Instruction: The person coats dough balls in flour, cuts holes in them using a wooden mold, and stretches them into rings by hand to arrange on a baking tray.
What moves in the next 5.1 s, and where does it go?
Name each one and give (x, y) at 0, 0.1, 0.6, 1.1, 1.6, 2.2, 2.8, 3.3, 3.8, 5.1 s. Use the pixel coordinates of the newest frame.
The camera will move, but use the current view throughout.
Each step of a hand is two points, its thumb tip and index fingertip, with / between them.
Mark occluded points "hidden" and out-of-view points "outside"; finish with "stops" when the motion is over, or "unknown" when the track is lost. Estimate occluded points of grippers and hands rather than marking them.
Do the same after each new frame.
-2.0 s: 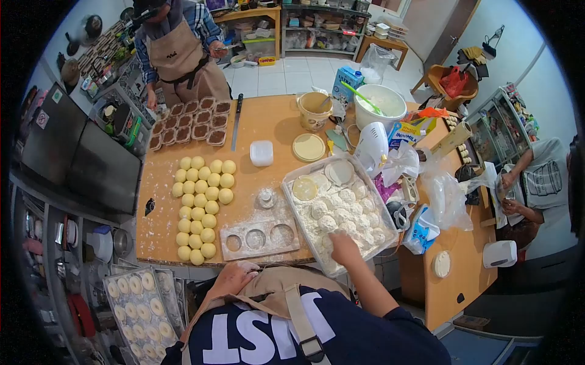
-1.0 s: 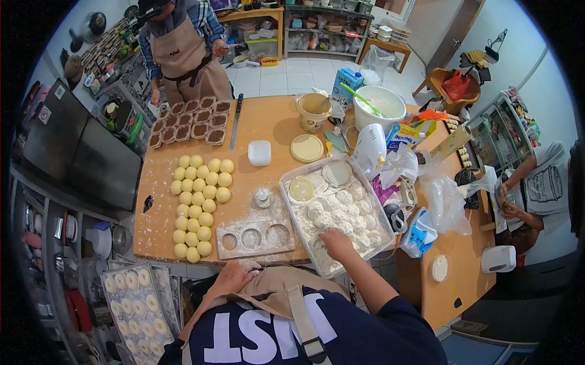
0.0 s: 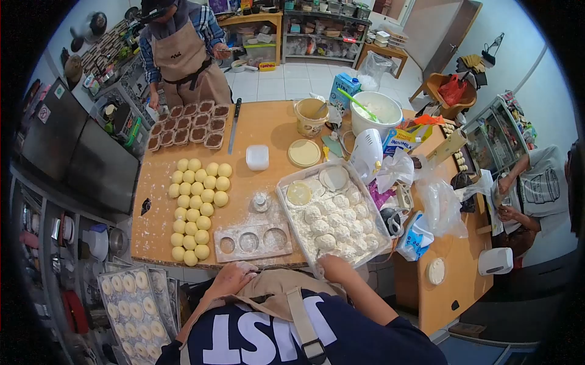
left hand: (255, 277)/(254, 269) (254, 277)/(253, 270) (242, 274)/(243, 266) (215, 266)/(215, 261) (223, 267)/(221, 261) (240, 274)/(240, 268) (252, 279)/(252, 271) (254, 279)/(255, 273) (259, 278)/(259, 270) (206, 274)/(208, 268)
right hand: (327, 268)/(322, 265) (325, 269)/(319, 265) (361, 243)/(360, 236) (335, 265)/(333, 262) (342, 265)/(343, 264) (349, 257)/(348, 242) (375, 244)/(373, 234) (373, 245)/(372, 232) (356, 255)/(349, 246) (324, 256)/(326, 245)

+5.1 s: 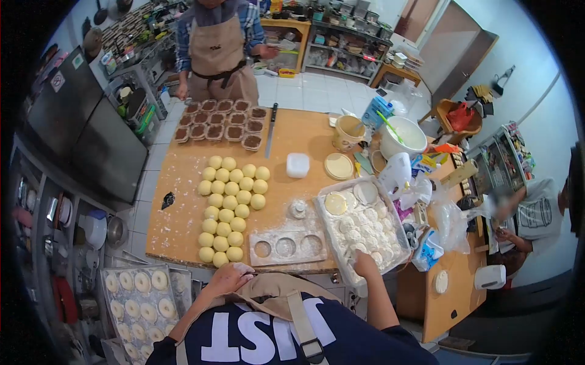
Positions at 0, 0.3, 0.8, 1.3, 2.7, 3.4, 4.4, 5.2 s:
pale yellow dough ball: (205, 188) (205, 188) (205, 188) (202, 191) (364, 269) hidden hidden hidden
left hand: (252, 278)/(252, 272) (228, 277)/(228, 271) (202, 288)/(201, 282) (191, 298)/(192, 293) (267, 278)/(269, 273) (284, 289)/(282, 282) (298, 280)/(296, 273) (300, 282)/(298, 275)
right hand: (355, 262)/(356, 253) (353, 240)/(354, 224) (211, 201)/(202, 190) (207, 195)/(198, 185) (369, 275)/(370, 265) (339, 237)/(331, 225) (361, 263)/(355, 257) (360, 277)/(353, 269)

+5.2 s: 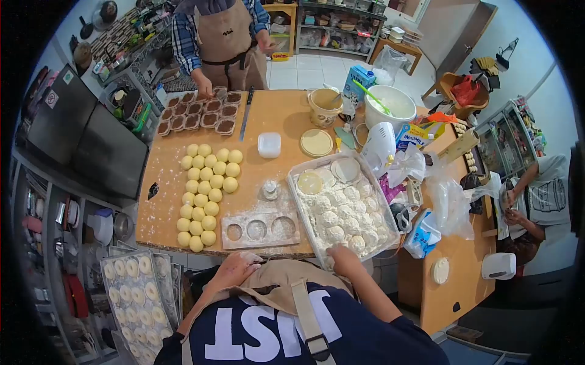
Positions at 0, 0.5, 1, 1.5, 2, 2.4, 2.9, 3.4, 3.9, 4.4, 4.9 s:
pale yellow dough ball: (186, 162) (186, 162) (186, 162) (186, 162) (186, 162) (186, 162) (186, 162) (186, 162) (185, 164) (197, 168) (216, 173)
left hand: (259, 266)/(259, 259) (254, 269)/(255, 263) (257, 269)/(258, 262) (258, 267)/(258, 260) (255, 267)/(254, 260) (247, 266)/(247, 260) (207, 263)/(208, 257) (177, 272)/(177, 266) (166, 275)/(168, 270) (166, 276)/(169, 272) (173, 266)/(176, 261)
right hand: (337, 263)/(330, 254) (342, 261)/(339, 249) (347, 258)/(342, 244) (340, 267)/(338, 267) (329, 248)/(322, 244) (324, 246)/(321, 244) (308, 223)/(302, 211) (184, 188)/(179, 180) (187, 168)/(180, 160) (184, 168)/(177, 160) (214, 182)/(211, 160)

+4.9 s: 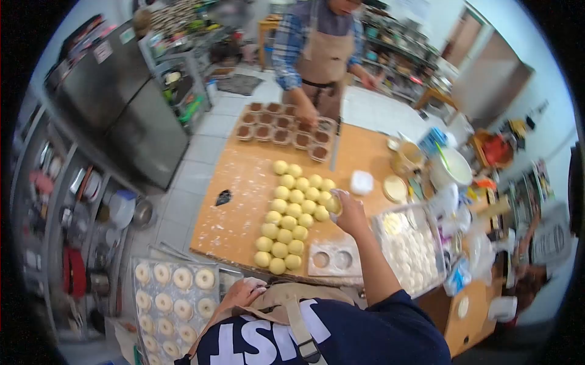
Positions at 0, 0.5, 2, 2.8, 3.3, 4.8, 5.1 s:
pale yellow dough ball: (334, 204) (397, 270) hidden hidden hidden hidden hidden
left hand: (265, 291)/(264, 285) (331, 289)/(330, 282) (367, 291)/(363, 284) (360, 297)/(358, 290) (361, 298)/(358, 291) (358, 291)/(355, 285) (358, 293)/(355, 286)
right hand: (333, 213)/(335, 192) (399, 277)/(399, 266) (408, 277)/(402, 271) (397, 272)/(392, 263) (400, 255)/(396, 246) (416, 262)/(416, 250) (415, 264)/(417, 249)

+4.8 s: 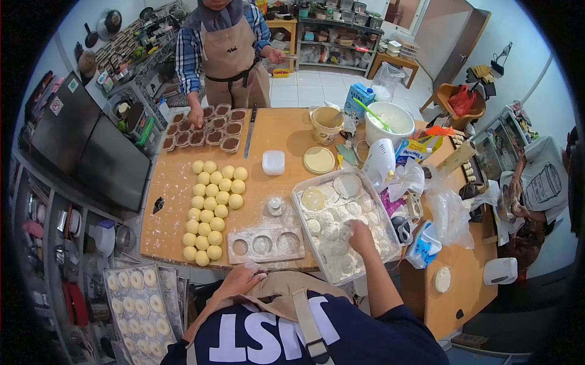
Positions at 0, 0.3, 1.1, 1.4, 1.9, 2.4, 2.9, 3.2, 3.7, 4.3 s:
left hand: (263, 276)/(264, 270) (261, 278)/(261, 271) (239, 273)/(239, 267) (223, 270)/(225, 264) (219, 266)/(221, 261) (228, 269)/(230, 266) (252, 276)/(252, 270) (250, 279)/(250, 273) (209, 279)/(210, 274) (178, 276)/(178, 269)
right hand: (351, 237)/(348, 223) (349, 239)/(349, 222) (340, 250)/(345, 232) (347, 252)/(351, 241) (333, 259)/(334, 250) (335, 270)/(332, 263) (343, 250)/(337, 240) (334, 245)/(332, 240) (226, 218)/(224, 212) (182, 212)/(181, 209)

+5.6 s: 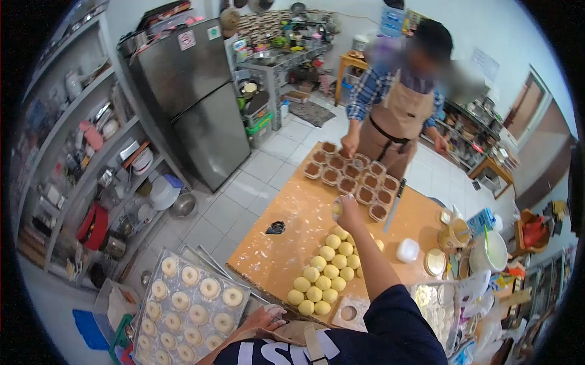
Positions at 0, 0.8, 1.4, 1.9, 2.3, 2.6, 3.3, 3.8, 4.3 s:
pale yellow dough ball: (337, 209) (426, 332) (416, 338) (416, 338) (416, 338) (416, 338) hidden hidden hidden
left hand: (284, 324)/(284, 312) (373, 350)/(378, 338) (376, 355)/(376, 344) stops
right hand: (335, 214)/(338, 201) (420, 337)/(428, 326) (407, 356)/(405, 348) (401, 360)/(400, 355) (401, 357)/(400, 352) (421, 339)/(419, 333) (408, 342)/(408, 336) stops

